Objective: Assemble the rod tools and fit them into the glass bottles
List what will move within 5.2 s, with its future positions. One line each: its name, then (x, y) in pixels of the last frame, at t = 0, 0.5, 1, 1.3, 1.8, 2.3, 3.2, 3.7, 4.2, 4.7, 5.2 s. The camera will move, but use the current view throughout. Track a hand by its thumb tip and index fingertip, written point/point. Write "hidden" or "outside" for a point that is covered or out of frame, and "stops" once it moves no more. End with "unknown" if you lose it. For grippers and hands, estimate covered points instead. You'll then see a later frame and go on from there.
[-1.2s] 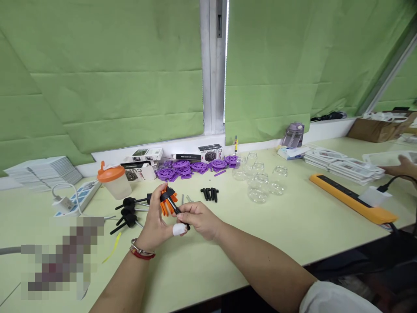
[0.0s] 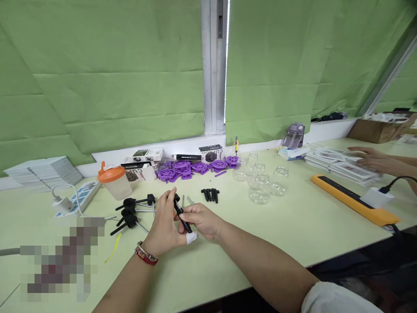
black rod tool with orange lever: (180, 211) (180, 211) (177, 212) (172, 210) (176, 212) (177, 213) (177, 216) (179, 221) stops
left hand: (191, 231)/(177, 188) (191, 229)/(180, 191) (189, 229)/(178, 191) (183, 225)/(173, 191) (189, 228)/(178, 194) (190, 230)/(179, 194) (187, 236)/(182, 198) (188, 245)/(189, 204) (188, 247)/(192, 208) stops
right hand: (180, 216)/(176, 221) (178, 215)/(178, 222) (186, 209)/(183, 207) (203, 199)/(199, 200) (199, 204)/(196, 205) (202, 206)/(201, 208) (187, 220)/(182, 223) (183, 230)/(184, 230) stops

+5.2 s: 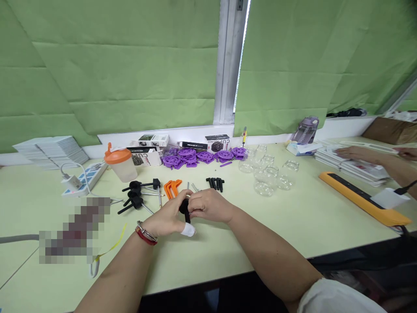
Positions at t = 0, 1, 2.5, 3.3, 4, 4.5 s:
left hand: (194, 230)/(199, 197) (194, 230)/(197, 198) (192, 221)/(191, 196) stops

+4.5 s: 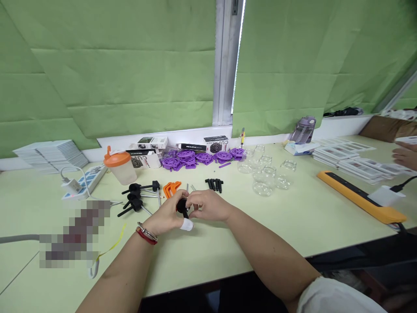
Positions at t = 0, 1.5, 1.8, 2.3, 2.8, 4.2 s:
black rod tool with orange lever: (182, 206) (181, 194) (178, 183) (177, 192) (196, 170) (203, 170)
left hand: (192, 224)/(191, 203) (194, 213)/(181, 180) (167, 188)/(167, 177) (176, 188)/(179, 184) unknown
right hand: (190, 217)/(192, 214) (185, 202)/(186, 210) (190, 199)/(195, 205) (193, 199)/(193, 202) (209, 174)/(208, 176) (182, 200)/(181, 203)

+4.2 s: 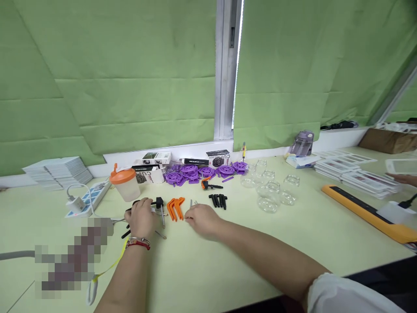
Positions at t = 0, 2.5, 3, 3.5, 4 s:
black tool head with metal rod: (137, 203) hidden (181, 208) (189, 208) (193, 211)
orange plastic lever: (180, 205) (187, 199) (219, 193) (215, 198) (212, 202)
right hand: (187, 218)/(186, 221) (189, 202)/(191, 204) (221, 202)/(221, 201) (218, 206)/(218, 205) (215, 207)/(215, 210)

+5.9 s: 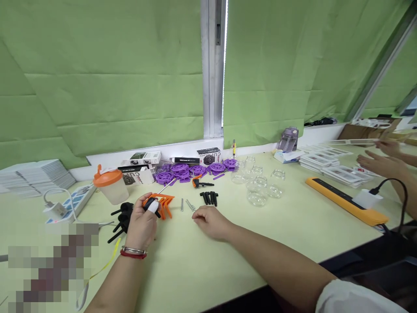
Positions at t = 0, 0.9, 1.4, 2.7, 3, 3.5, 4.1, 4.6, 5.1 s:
black tool head with metal rod: (151, 205) (151, 205) (152, 205) (183, 212) (188, 214) (190, 216) (190, 216) (187, 216) (185, 217)
orange plastic lever: (163, 197) (161, 197) (162, 197) (193, 206) (198, 209) (199, 211) (200, 213) (184, 211) (181, 213)
small metal spring: (182, 204) hidden hidden (194, 194) (189, 198) (187, 201) (185, 205) hidden hidden
left hand: (161, 203)/(153, 193) (159, 202)/(153, 193) (160, 202)/(154, 194) (192, 213)/(190, 203) (196, 216)/(195, 204) (199, 217)/(197, 207) (199, 218)/(197, 205) (198, 217)/(196, 204) (196, 217)/(193, 205)
right hand: (196, 218)/(193, 221) (178, 220)/(181, 222) (178, 220)/(180, 220) (194, 186)/(196, 184) (190, 190)/(191, 189) (186, 194)/(188, 193) (185, 201)/(186, 199) (184, 207)/(182, 209) (183, 210)/(182, 217)

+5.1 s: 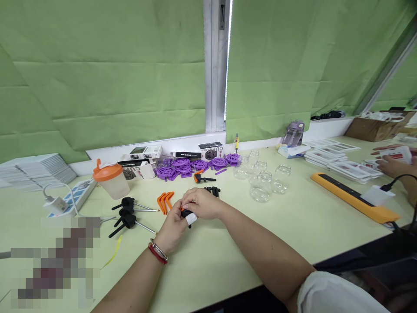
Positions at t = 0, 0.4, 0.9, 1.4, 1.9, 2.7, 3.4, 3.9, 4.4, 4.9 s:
black tool head with metal rod: (186, 213) (185, 213) (175, 204) (174, 203) (173, 202) (167, 201) stops
orange plastic lever: (182, 209) (181, 209) (185, 197) (184, 196) (182, 195) (178, 191) stops
small black plastic nozzle: (218, 191) (218, 191) (218, 192) (221, 189) (219, 186) (185, 215) (183, 214) stops
left hand: (198, 213)/(195, 201) (197, 214)/(195, 201) (183, 202)/(179, 194) (181, 202)/(177, 195) (180, 202)/(176, 196) (175, 198)/(171, 194) (175, 199)/(172, 195) (173, 199)/(171, 194) (173, 199)/(171, 195) (173, 198)/(161, 197)
right hand: (185, 206)/(184, 213) (184, 208)/(180, 215) (220, 191)/(222, 190) (225, 197)/(224, 192) (223, 193)/(224, 191) (187, 223)/(188, 222) (183, 224)/(188, 223) stops

